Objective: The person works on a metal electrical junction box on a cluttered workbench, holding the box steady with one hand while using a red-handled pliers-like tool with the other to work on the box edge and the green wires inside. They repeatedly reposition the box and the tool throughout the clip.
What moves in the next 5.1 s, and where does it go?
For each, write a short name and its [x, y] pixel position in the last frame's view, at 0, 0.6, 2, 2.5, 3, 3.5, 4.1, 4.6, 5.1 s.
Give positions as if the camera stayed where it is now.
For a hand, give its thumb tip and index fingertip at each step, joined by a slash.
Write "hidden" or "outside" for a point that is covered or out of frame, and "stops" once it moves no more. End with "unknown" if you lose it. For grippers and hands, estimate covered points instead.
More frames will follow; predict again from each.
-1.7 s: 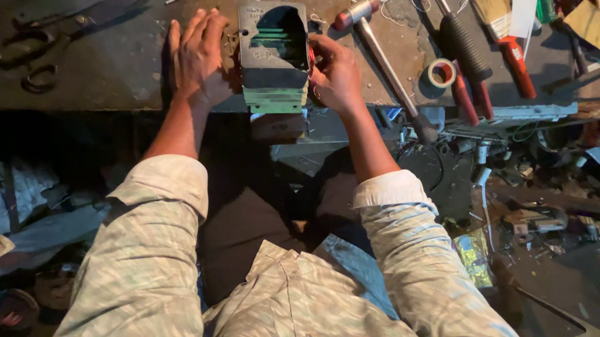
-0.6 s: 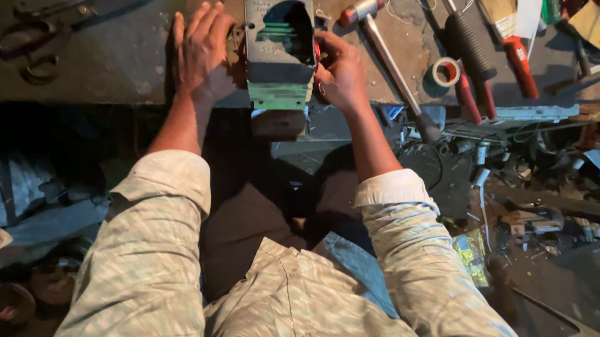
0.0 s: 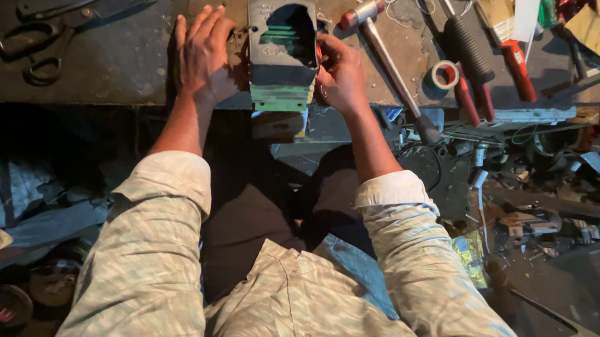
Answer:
left hand: [251, 44]/[235, 22] [242, 37]/[237, 20] [250, 36]/[237, 18] [241, 38]/[235, 21] [232, 26]/[237, 16] [240, 34]/[234, 18] [232, 50]/[230, 24] [227, 59]/[224, 39] [230, 46]/[235, 27]
right hand: [299, 57]/[303, 36] [301, 56]/[305, 35] [299, 56]/[304, 34] [301, 57]/[302, 38] [297, 57]/[299, 34] [304, 55]/[306, 39] [380, 189]/[381, 175] [367, 324]/[364, 326] [378, 327]/[375, 327]

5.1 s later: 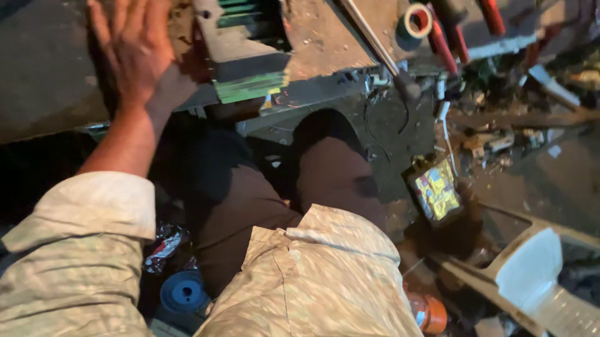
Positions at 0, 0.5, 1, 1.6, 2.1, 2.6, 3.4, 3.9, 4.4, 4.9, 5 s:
left hand: [164, 22]/outside [186, 24]/outside [174, 17]/outside [167, 13]/outside [166, 12]/outside [170, 5]/outside [163, 2]/outside outside [165, 1]/outside outside [184, 10]/outside
right hand: [377, 268]/[375, 268] [414, 129]/[415, 114] [277, 39]/[279, 20] [268, 23]/[269, 11] [267, 29]/[270, 13] [266, 31]/[270, 7] [263, 28]/[272, 8] [261, 28]/[274, 10] [261, 26]/[270, 5] [257, 25]/[267, 8] [258, 21]/[269, 10]

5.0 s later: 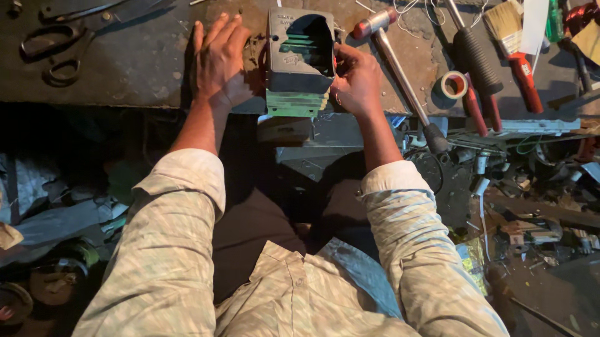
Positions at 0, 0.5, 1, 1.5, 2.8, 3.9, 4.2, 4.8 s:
green motor housing with grey junction box: [299, 63] [297, 65] [296, 64] [297, 63] [278, 71] [294, 69] [294, 66] [299, 65]
left hand: [260, 45]/[251, 26] [244, 34]/[250, 24] [247, 40]/[250, 22] [259, 56]/[252, 26] [260, 79]/[254, 75] [253, 77]/[252, 66] [262, 56]/[251, 66] [265, 65]/[258, 66]
right hand: [315, 63]/[327, 57] [315, 63]/[327, 56] [318, 63]/[327, 53] [320, 67]/[332, 72] [319, 82]/[322, 75] [301, 116]/[321, 71] [298, 114]/[323, 62] [317, 67]/[319, 52]

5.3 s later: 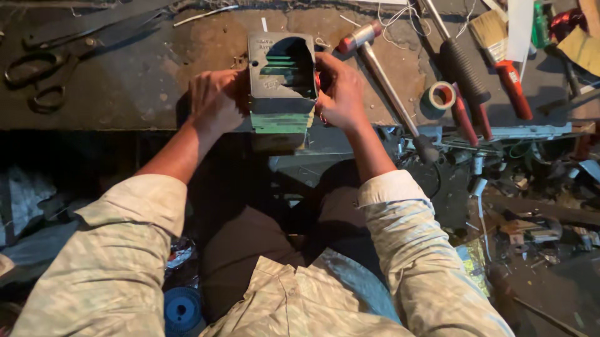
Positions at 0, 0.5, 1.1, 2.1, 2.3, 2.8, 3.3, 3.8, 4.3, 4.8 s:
left hand: [253, 90]/[245, 88] [251, 91]/[248, 81] [253, 87]/[248, 80] [253, 75]/[242, 72] [249, 67]/[236, 68] [238, 51]/[242, 33] [239, 49]/[243, 31] [236, 49]/[243, 32] [236, 55]/[241, 34] [246, 62]/[244, 41]

